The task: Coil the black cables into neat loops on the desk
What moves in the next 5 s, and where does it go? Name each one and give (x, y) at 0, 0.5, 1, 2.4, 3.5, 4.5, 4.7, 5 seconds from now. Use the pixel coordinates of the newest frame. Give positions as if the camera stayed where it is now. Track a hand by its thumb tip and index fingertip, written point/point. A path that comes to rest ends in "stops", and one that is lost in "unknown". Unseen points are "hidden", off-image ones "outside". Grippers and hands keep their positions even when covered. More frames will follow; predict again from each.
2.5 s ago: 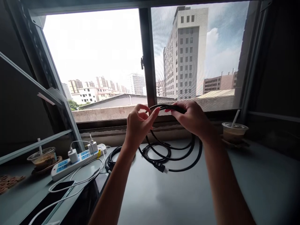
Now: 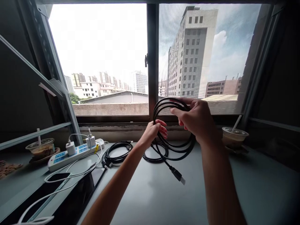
black cable: (174, 127) (168, 125) (167, 121) (158, 111) (148, 118) (144, 115) (140, 115) (145, 113)
left hand: (162, 128)/(167, 127) (154, 127)/(155, 124) (152, 123)/(156, 123) (143, 105)/(145, 111) (136, 100)/(124, 117) (130, 95)/(122, 116) (129, 99)/(124, 116) (129, 99)/(128, 118)
right hand: (171, 109)/(169, 104) (167, 112)/(171, 93) (166, 102)/(167, 93) unknown

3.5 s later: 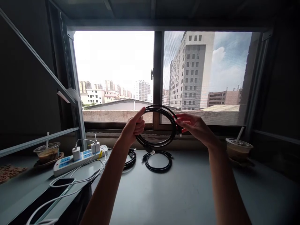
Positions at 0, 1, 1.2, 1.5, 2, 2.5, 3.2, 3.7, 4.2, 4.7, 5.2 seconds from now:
black cable: (157, 126) (154, 123) (150, 124) (154, 123) (154, 128) (161, 137) (161, 144) (160, 156) (160, 157) (161, 158) (161, 161)
left hand: (145, 109)/(134, 124) (142, 105)/(133, 123) (140, 108)/(134, 123) (140, 109)/(137, 125) (147, 110)/(140, 124) (158, 118)/(152, 126) (152, 137)/(152, 137) (154, 154)/(152, 150) (152, 154)/(150, 151) (151, 152)/(150, 151) (147, 152)/(147, 152)
right hand: (177, 122)/(173, 118) (161, 121)/(159, 118) (158, 122)/(158, 121) (161, 116)/(159, 118) (158, 122)/(160, 110) (165, 120)/(164, 115) (172, 147)/(166, 139) (165, 152)/(167, 151) (165, 151)/(166, 150) (169, 150)/(171, 150) (176, 156)/(179, 156)

